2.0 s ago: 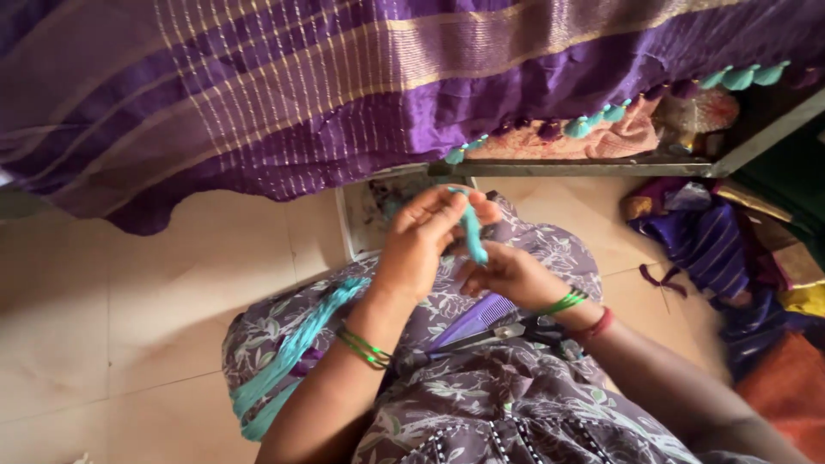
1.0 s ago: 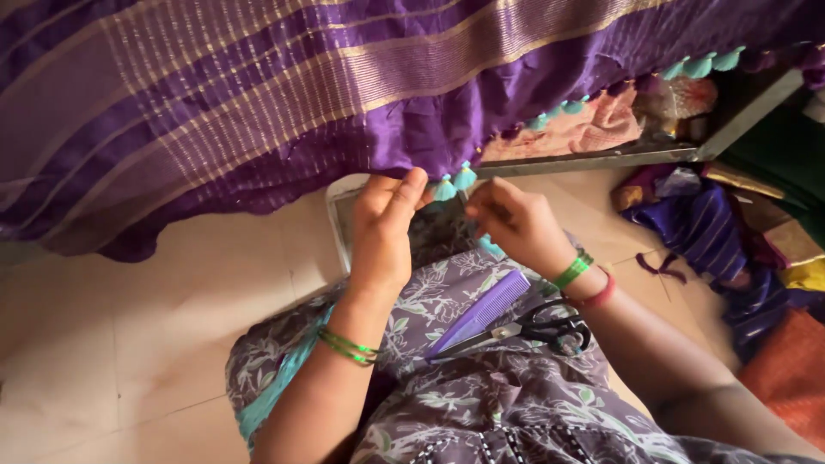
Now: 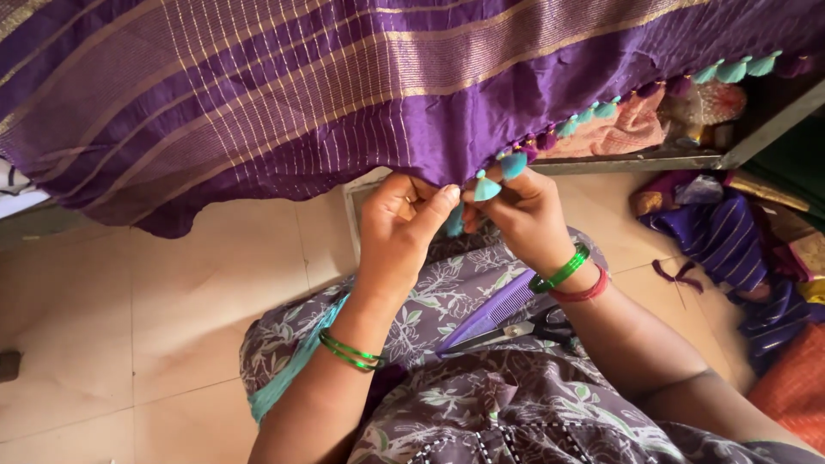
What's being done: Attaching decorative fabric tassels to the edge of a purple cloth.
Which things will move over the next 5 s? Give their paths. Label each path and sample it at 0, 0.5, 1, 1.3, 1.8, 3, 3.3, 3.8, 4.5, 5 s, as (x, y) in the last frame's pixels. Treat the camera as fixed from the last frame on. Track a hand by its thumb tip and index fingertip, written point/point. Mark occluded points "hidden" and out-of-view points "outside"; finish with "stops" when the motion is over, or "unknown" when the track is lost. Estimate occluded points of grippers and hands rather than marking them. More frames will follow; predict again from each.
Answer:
short turquoise thread bundle (tassel): (455, 220) (443, 240) (448, 239) (449, 250) (460, 222) (518, 160) (474, 216) (455, 194) (444, 203) (446, 201)
purple plastic comb: (490, 311) (490, 311) (490, 311) (490, 311) (490, 311) (490, 311) (490, 311) (490, 311) (479, 321) (471, 310)
thin metal needle: hidden hidden (454, 191) (460, 157) hidden hidden hidden hidden hidden hidden
left hand: (452, 192)/(445, 197) (436, 166)/(460, 202) (437, 170)/(461, 195) (445, 177)/(458, 207) (461, 172)/(478, 194) (460, 188)/(466, 190) (449, 194)/(453, 183) (451, 195)/(465, 195) (453, 174)/(447, 183) (446, 167)/(460, 176)
right hand: (476, 193)/(473, 191) (458, 212)/(451, 205) (463, 209)/(457, 197) (481, 204)/(483, 184) (484, 171)/(499, 161) (652, 81)/(652, 82) (582, 204)/(554, 220) (474, 167)/(459, 181) (495, 312)/(481, 299) (507, 304)/(482, 296)

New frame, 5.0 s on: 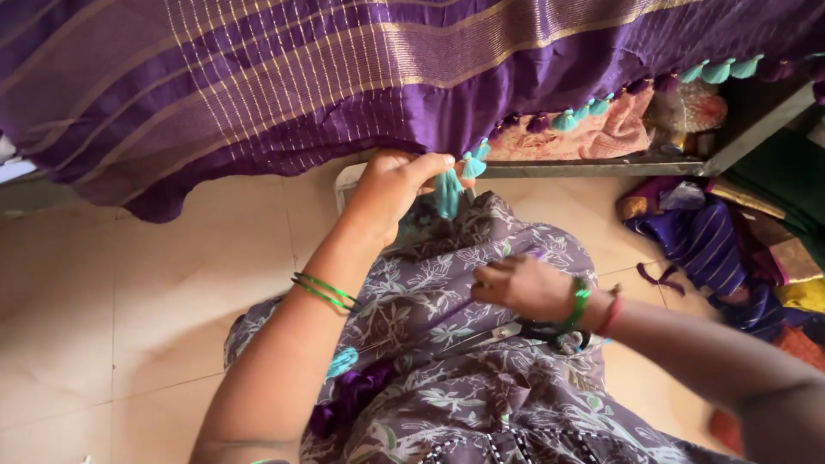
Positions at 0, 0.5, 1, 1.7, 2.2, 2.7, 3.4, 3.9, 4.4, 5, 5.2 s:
short turquoise thread bundle (tassel): (447, 193) (457, 209) (449, 189) (440, 199) (442, 191) (447, 196) (455, 181) (463, 206) (449, 205) (461, 204) (476, 203)
purple plastic comb: (469, 303) (530, 225) (529, 189) (519, 171) (483, 300) (492, 312) stops
thin gold thread: hidden hidden hidden hidden hidden hidden hidden hidden hidden (535, 82) (477, 201)
left hand: (448, 160)/(461, 169) (451, 165)/(461, 179) (448, 161)/(459, 176) (448, 161)/(453, 175) (447, 162)/(463, 172) (447, 198)/(458, 197) (456, 189)/(454, 184) (452, 185)/(462, 189) (457, 183)/(458, 181) (465, 182)/(471, 181) (461, 183)/(469, 185)
right hand: (503, 299)/(478, 291) (538, 212)/(505, 219) (523, 187)/(506, 182) (535, 175)/(510, 168) (508, 303)/(487, 283) (459, 167)/(454, 180) (465, 159)/(457, 165) (464, 198)/(451, 194) outside (507, 189)/(497, 189) (479, 243)/(475, 236)

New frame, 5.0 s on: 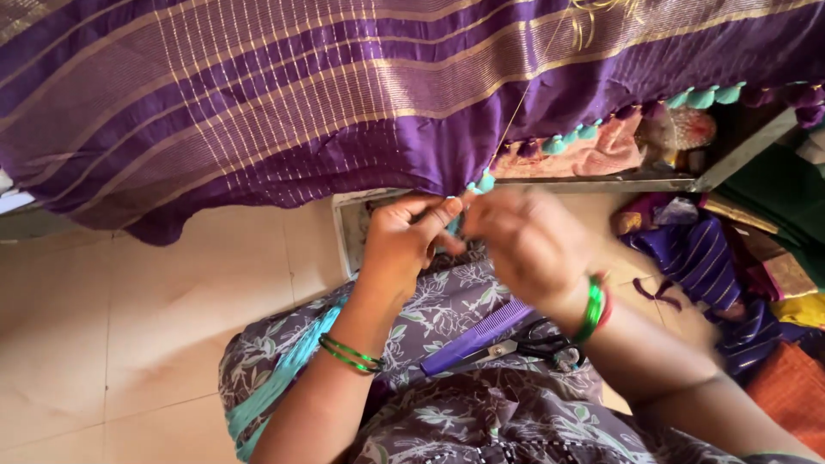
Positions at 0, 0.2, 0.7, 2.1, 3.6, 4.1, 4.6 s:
short turquoise thread bundle (tassel): (454, 223) (468, 222) (442, 216) (441, 218) (443, 207) (433, 208) (443, 210)
purple cloth with gold stripes: (351, 108) (348, 106) (348, 110) (353, 107) (360, 104) (374, 107) (354, 110)
thin gold thread: (518, 110) (468, 221) (700, 182) (445, 244) (442, 201) stops
left hand: (456, 202)/(463, 200) (453, 203)/(461, 205) (426, 192)/(437, 192) (441, 194)/(447, 198) (429, 205)/(430, 195) (432, 202)/(426, 197) (431, 209)/(430, 198)
right hand: (495, 210)/(485, 211) (470, 262)/(466, 255) (796, 159)/(782, 170) (472, 246)/(463, 237) (486, 217)/(466, 215) (428, 182)/(417, 173) (496, 219)/(470, 214)

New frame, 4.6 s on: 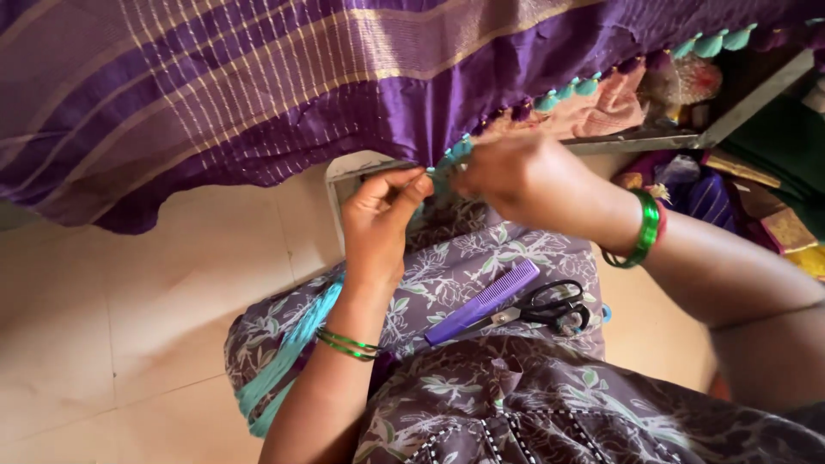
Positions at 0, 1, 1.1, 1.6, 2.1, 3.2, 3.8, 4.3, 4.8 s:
short turquoise thread bundle (tassel): (436, 184) (422, 178) (419, 176) (431, 173) (433, 181) hidden (454, 177) (439, 199) (439, 199)
left hand: (423, 183)/(422, 172) (427, 172)/(422, 165) (430, 174)/(425, 170) (437, 180)/(421, 176) (419, 167)/(410, 165) (426, 175)/(420, 181) (444, 200)/(442, 197) (419, 190)/(433, 157) (413, 178)/(406, 171)
right hand: (491, 191)/(465, 187) (418, 153)/(409, 137) (437, 148)/(436, 130) (443, 161)/(444, 164) (444, 165)/(444, 166) (443, 176)/(426, 160) (460, 142)/(466, 136) (462, 185)/(461, 179) (458, 178)/(459, 171)

